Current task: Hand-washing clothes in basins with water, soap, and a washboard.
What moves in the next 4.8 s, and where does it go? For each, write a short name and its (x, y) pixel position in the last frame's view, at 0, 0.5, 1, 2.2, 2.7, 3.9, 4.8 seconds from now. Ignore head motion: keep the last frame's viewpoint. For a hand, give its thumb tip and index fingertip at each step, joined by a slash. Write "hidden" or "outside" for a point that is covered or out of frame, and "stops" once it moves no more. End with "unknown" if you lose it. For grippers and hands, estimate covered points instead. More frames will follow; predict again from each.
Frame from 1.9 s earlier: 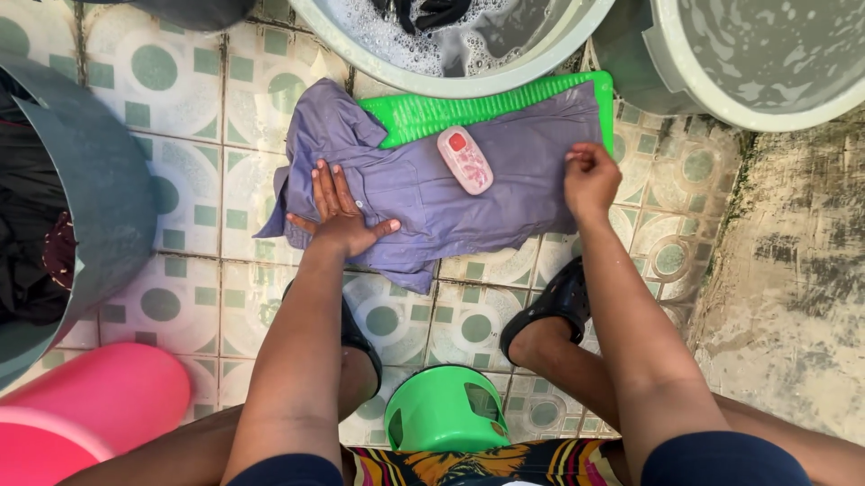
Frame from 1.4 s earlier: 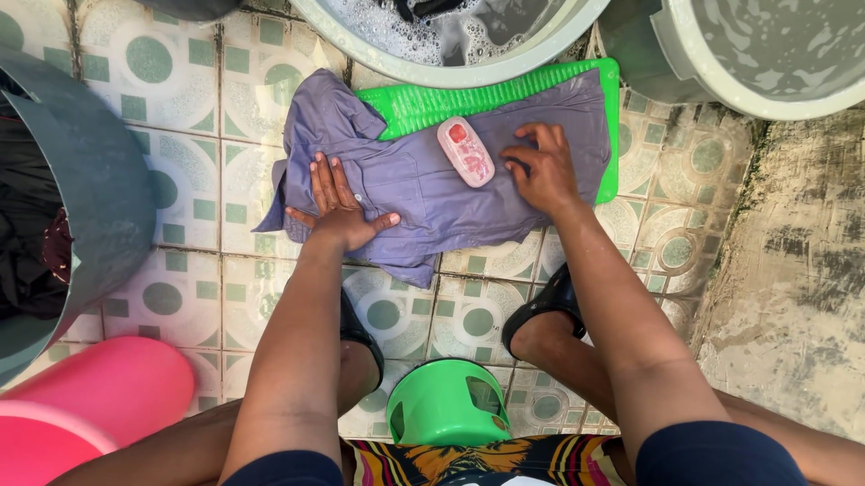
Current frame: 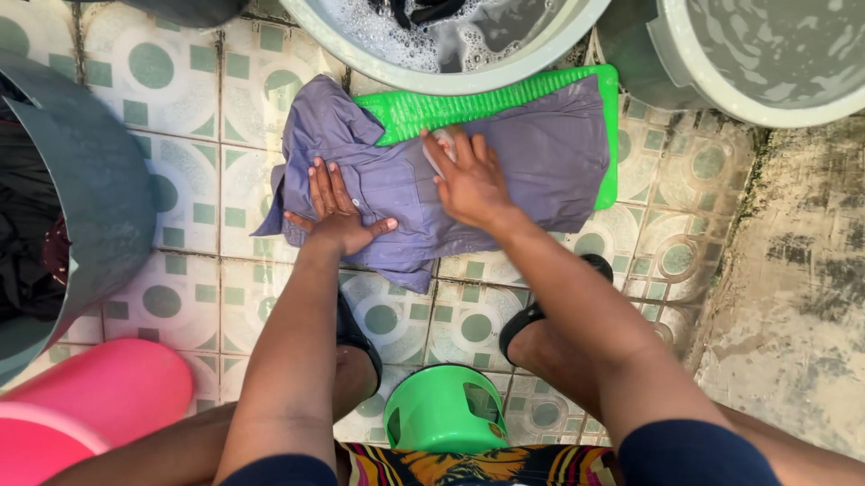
pink scrub brush: (443, 154) (373, 187) (628, 113) (588, 109) (425, 23) (275, 55) (397, 135)
left hand: (399, 226)/(326, 167) (389, 226)/(315, 158) (389, 227)/(313, 161) (381, 231)/(307, 166) (371, 237)/(298, 171) (350, 221)/(266, 175) (349, 215)/(263, 167)
right hand: (445, 177)/(449, 132) (398, 193)/(373, 172) (568, 105)/(599, 75) (559, 120)/(615, 79) (451, 39)/(443, 18) (287, 99)/(251, 70) (412, 145)/(412, 123)

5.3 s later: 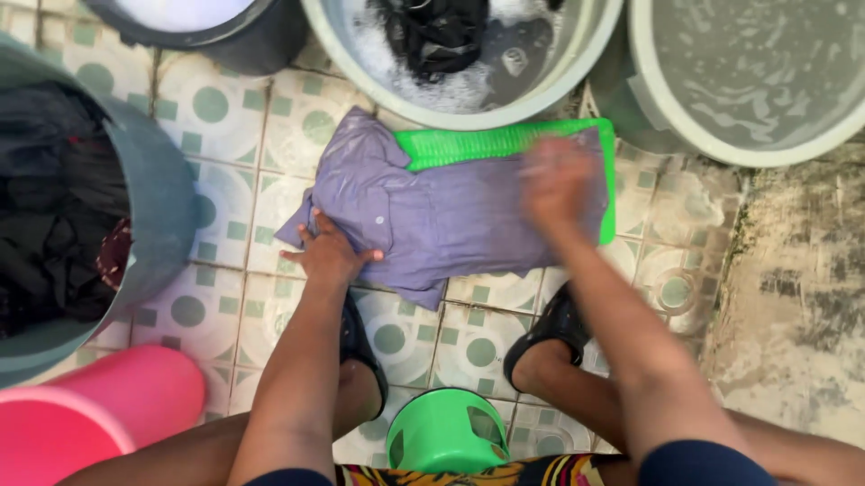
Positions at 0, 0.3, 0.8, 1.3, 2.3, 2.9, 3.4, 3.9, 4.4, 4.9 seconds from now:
purple button shirt: (446, 216) (446, 216) (446, 216) (446, 216) (579, 340) (602, 343) (568, 340) (587, 337) (660, 384) (738, 390)
pink scrub brush: (545, 162) (574, 152) (547, 145) hidden hidden hidden hidden hidden hidden hidden
left hand: (383, 258)/(310, 210) (384, 260)/(314, 210) (376, 266)/(319, 219) (379, 270)/(322, 221) (546, 294)/(532, 235) (594, 282)/(560, 241) (630, 166)/(593, 170) (670, 215)/(671, 196) (768, 279)/(618, 131) (702, 432)/outside
right hand: (536, 171)/(539, 147) (544, 176)/(548, 158) (536, 167)/(551, 131) (531, 170)/(532, 138) (622, 314)/(622, 291) (797, 321)/(844, 300) (567, 406)/(563, 366) (631, 406)/(716, 392) outside outside

